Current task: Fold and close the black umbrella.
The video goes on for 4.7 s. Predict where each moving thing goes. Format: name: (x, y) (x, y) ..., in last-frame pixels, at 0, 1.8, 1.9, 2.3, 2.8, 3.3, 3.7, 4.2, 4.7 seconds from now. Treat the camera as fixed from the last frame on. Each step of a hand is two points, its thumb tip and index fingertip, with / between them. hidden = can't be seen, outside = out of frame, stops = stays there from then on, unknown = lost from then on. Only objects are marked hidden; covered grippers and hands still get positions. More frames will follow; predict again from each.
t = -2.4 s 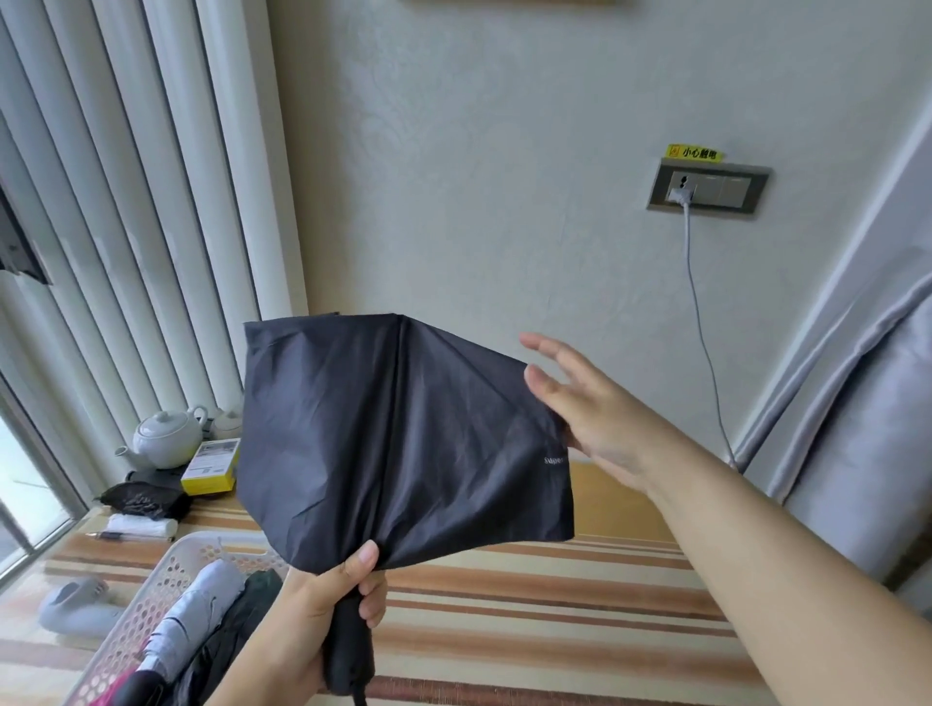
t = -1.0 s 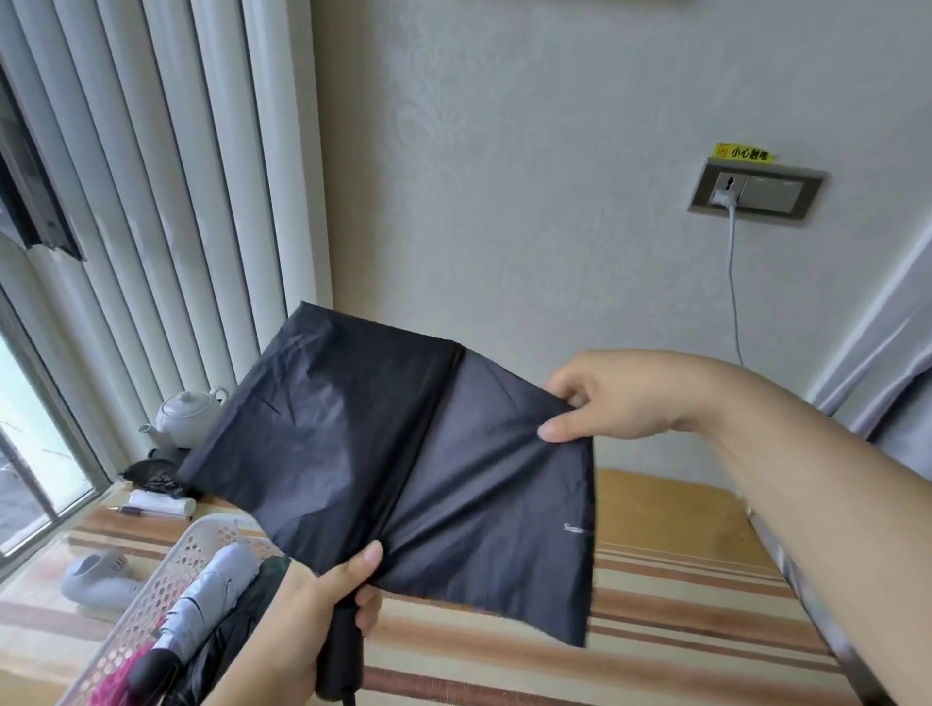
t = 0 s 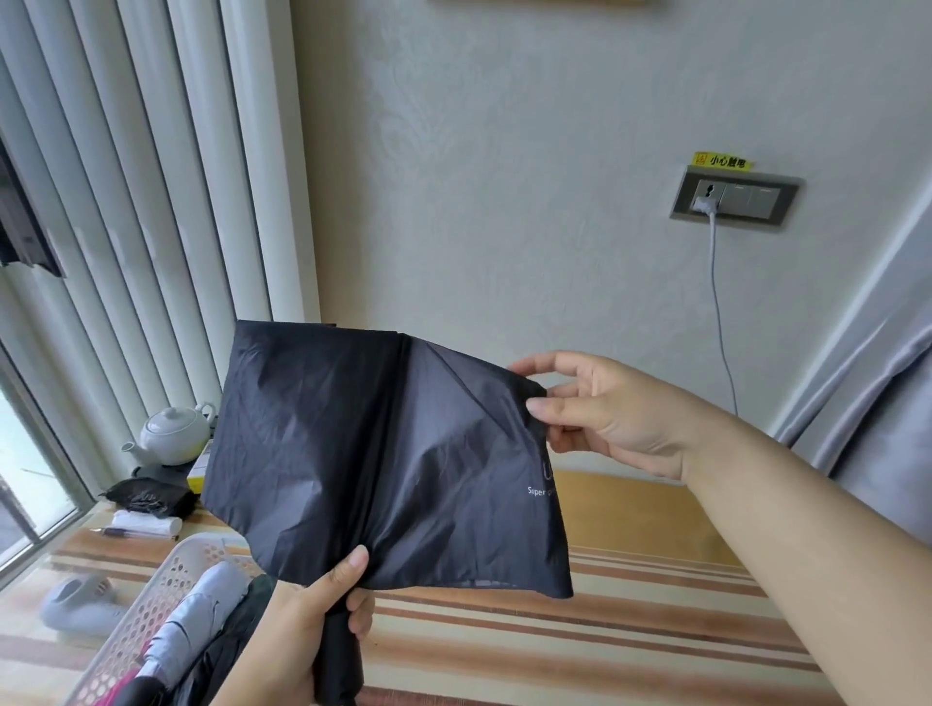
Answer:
black folding umbrella: (371, 473) (417, 487) (432, 495) (447, 506) (461, 500) (467, 492) (462, 489) (467, 488) (462, 509)
left hand: (369, 565)/(343, 609) (411, 593)/(363, 603) (419, 598)/(382, 621) unknown
right hand: (524, 410)/(502, 383) (543, 441)/(532, 437) (505, 413)/(505, 417) (479, 392)/(490, 397) (512, 378)/(543, 351) (440, 499)/(489, 463) (438, 521)/(463, 463) (547, 457)/(535, 422) (558, 426)/(541, 426)

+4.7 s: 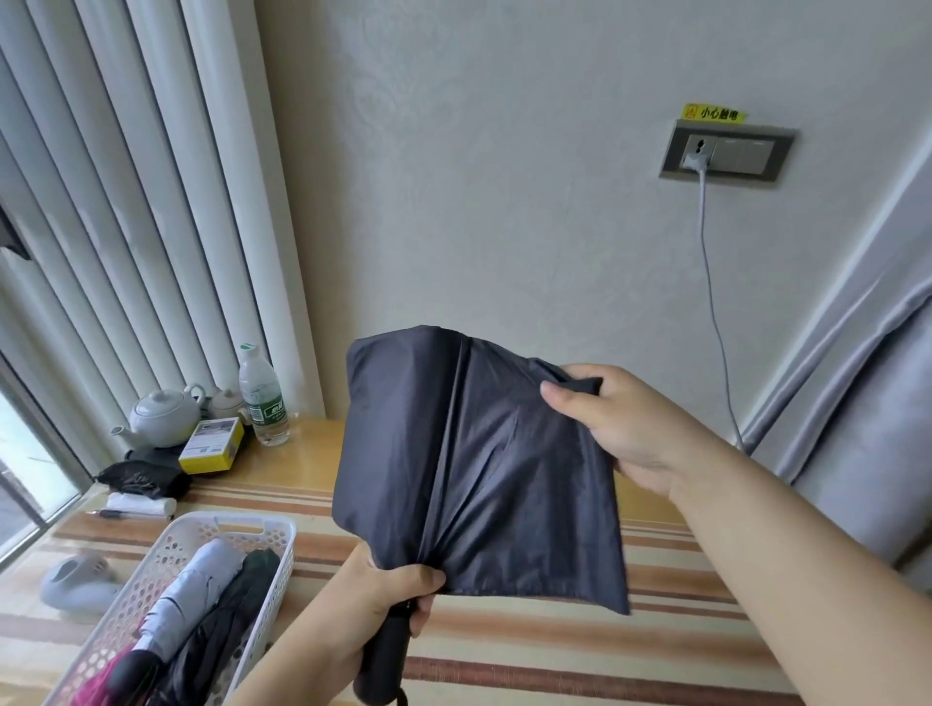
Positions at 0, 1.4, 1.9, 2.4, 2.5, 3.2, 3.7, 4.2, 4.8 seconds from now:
black folding umbrella: (437, 480) (468, 474) (484, 471) (501, 478) (501, 478) (501, 498) (511, 490) (517, 484) (518, 503)
left hand: (445, 599)/(422, 593) (488, 549)/(457, 560) (499, 560)/(464, 577) (508, 554)/(490, 540) (505, 549)/(485, 565) (526, 603)/(508, 601) (523, 585)/(478, 534) (501, 570)/(499, 552) (558, 612)/(530, 619)
right hand: (535, 394)/(518, 395) (474, 433)/(486, 423) (498, 416)/(516, 393) (522, 410)/(534, 393) (520, 413)/(531, 394) (532, 392)/(523, 388) (509, 425)/(522, 413) (505, 402)/(529, 384) (517, 400)/(533, 382)

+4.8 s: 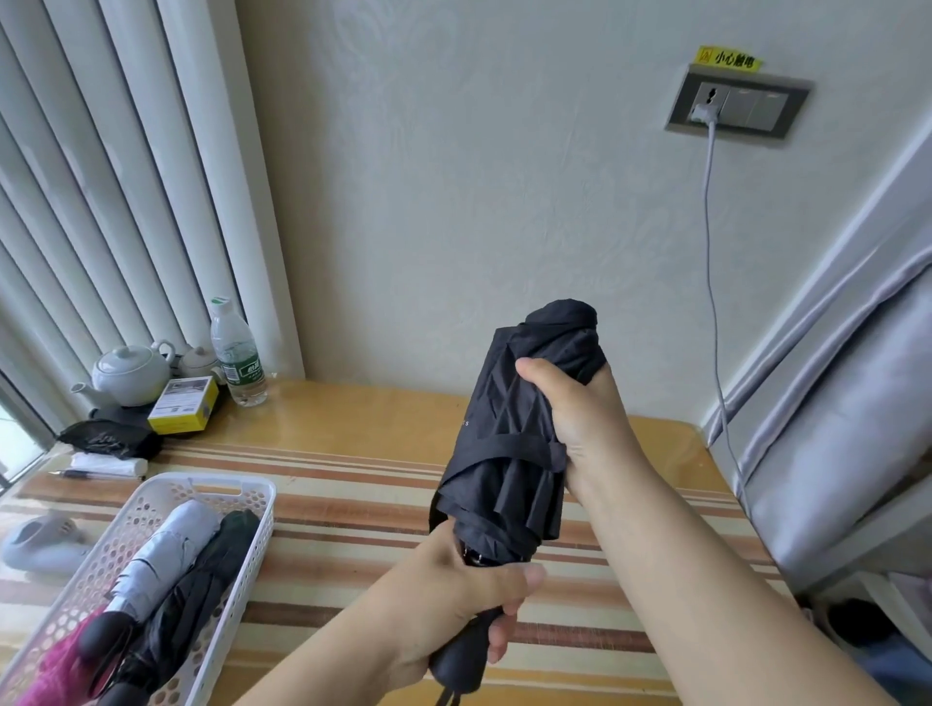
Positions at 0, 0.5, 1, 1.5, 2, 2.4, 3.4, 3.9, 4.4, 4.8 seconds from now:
black folding umbrella: (513, 466) (515, 469) (503, 473) (512, 478) (508, 479) (504, 479) (495, 474) (503, 473) stops
left hand: (553, 575)/(524, 582) (499, 470)/(479, 461) (454, 447)/(466, 458) (481, 463)/(483, 481) (490, 463)/(519, 475) (490, 457)/(508, 501) (517, 494)/(485, 518) (525, 516)/(488, 504) (520, 527)/(486, 507) (531, 517)/(516, 522)
right hand: (513, 360)/(529, 342) (495, 386)/(511, 368) (489, 388)/(496, 370) (493, 400)/(487, 396) (505, 398)/(489, 415) (502, 372)/(516, 379) (478, 419)/(499, 411) (482, 411)/(505, 396) (481, 403)/(494, 400) (502, 380)/(494, 396)

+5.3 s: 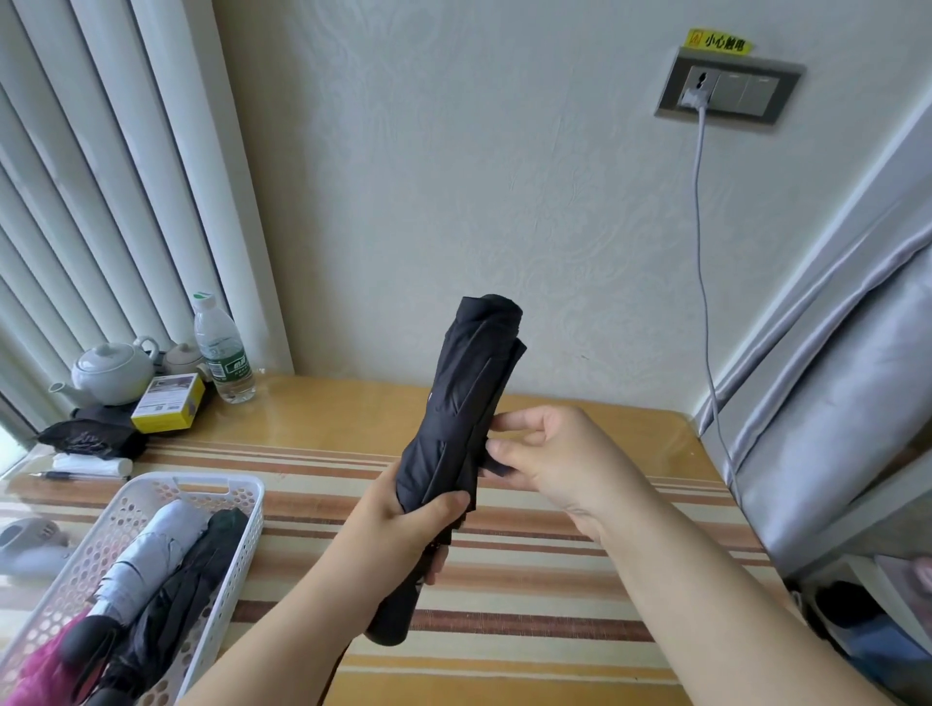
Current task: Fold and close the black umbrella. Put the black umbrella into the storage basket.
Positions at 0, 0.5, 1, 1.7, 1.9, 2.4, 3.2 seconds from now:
black folding umbrella: (446, 451) (431, 451) (432, 453) (295, 540) (173, 584) (187, 566) (172, 608)
left hand: (466, 493)/(454, 490) (449, 503)/(443, 502) (454, 521)/(447, 524) (293, 554)/(296, 554) (188, 606)/(166, 599) (181, 634)/(161, 580) (71, 638)/(47, 627)
right hand: (484, 445)/(476, 428) (473, 461)/(462, 441) (469, 434)/(466, 435) (317, 493)/(336, 481) (280, 549)/(292, 532) (289, 582)/(281, 588) (191, 656)/(183, 634)

